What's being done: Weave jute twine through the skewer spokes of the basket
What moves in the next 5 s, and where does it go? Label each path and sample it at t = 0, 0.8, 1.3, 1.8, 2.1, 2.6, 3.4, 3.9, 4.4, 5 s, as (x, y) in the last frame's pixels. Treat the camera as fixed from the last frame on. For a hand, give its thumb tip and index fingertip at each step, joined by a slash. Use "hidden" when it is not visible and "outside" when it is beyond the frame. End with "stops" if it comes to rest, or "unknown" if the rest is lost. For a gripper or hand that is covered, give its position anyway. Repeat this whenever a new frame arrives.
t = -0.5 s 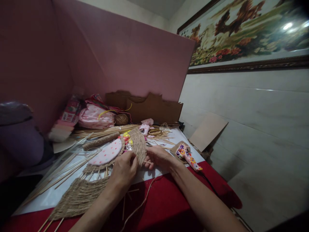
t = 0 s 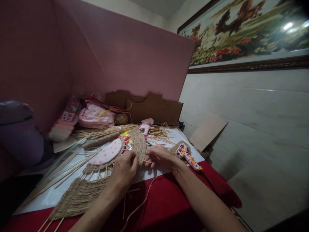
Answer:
left hand: (136, 156)/(137, 162) (137, 156)/(138, 159) (144, 157)/(143, 157) (143, 156)/(143, 157) (146, 157)/(143, 157) (145, 156)/(143, 158) (143, 157)/(143, 158) (142, 155)/(142, 156) stops

